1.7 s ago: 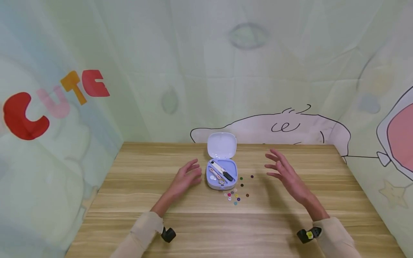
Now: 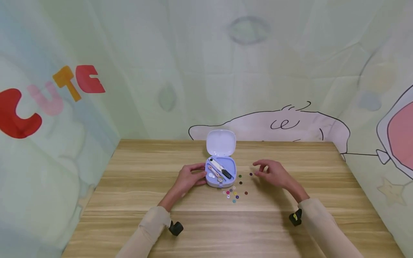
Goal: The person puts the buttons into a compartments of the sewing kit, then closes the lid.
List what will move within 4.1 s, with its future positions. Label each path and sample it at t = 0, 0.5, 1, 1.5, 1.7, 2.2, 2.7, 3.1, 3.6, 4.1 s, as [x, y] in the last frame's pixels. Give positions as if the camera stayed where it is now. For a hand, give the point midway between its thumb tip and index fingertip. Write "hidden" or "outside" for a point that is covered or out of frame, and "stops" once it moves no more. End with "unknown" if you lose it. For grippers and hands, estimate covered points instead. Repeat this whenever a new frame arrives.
dark brown button: [251, 174] [251, 174] [251, 174] hidden hidden hidden [246, 164] [239, 157] [231, 154] [225, 159]
right hand: [246, 169] [244, 172] [243, 174] [243, 176] [243, 177] [242, 174] [238, 164] [232, 156] [224, 154] [218, 158]

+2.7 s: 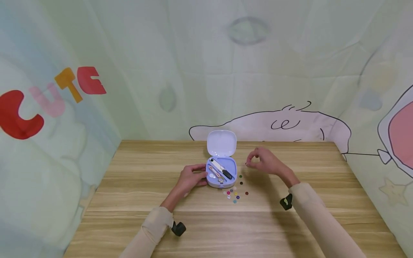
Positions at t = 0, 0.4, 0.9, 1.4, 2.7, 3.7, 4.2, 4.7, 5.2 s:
dark brown button: [246, 164] [240, 157] [231, 155] [226, 159] stops
right hand: [238, 164] [232, 157] [224, 155] [218, 159] [220, 158] [232, 158] [234, 165] [232, 172] [233, 175]

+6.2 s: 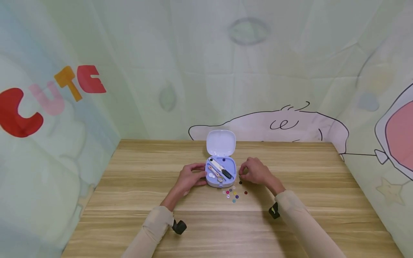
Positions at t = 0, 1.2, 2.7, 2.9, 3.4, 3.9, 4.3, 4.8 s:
green button: [239, 176] hidden [226, 160] stops
right hand: [232, 175] [233, 173] [218, 160] [217, 160] [217, 160] [220, 159] [224, 161] [231, 169]

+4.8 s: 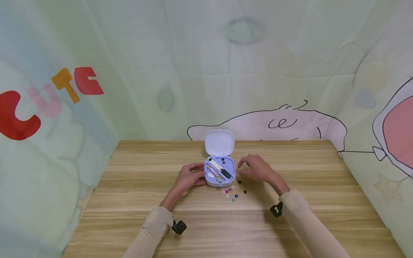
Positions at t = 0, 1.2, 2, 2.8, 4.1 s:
black button: [239, 182] [240, 181] hidden [237, 167] [227, 161]
right hand: [230, 169] [231, 181] [232, 182] [230, 167] [219, 162]

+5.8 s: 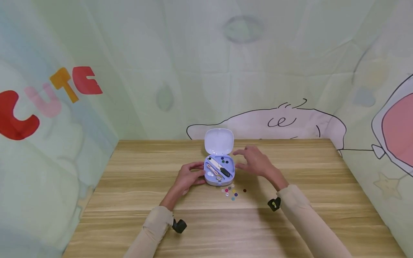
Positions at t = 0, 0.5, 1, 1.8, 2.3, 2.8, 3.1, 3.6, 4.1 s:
dark red button: [245, 191] [245, 191] [245, 191] [245, 191] [245, 191] [244, 190] [244, 190] [242, 183] [240, 176]
right hand: [226, 159] [231, 162] [233, 169] [234, 186] [235, 189] [236, 190] [236, 190] [236, 185] [232, 175]

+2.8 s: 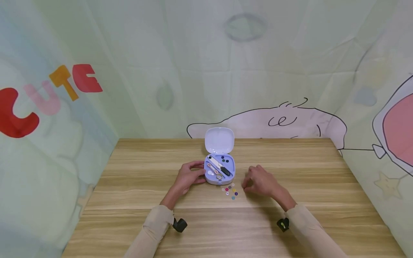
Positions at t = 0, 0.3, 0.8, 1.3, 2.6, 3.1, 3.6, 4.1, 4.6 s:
dark red button: [244, 189] [244, 189] [242, 182] [240, 175] [230, 163] stops
right hand: [236, 189] [236, 189] [236, 184] [232, 174] [221, 162] [221, 161] [224, 159] [230, 161] [235, 165]

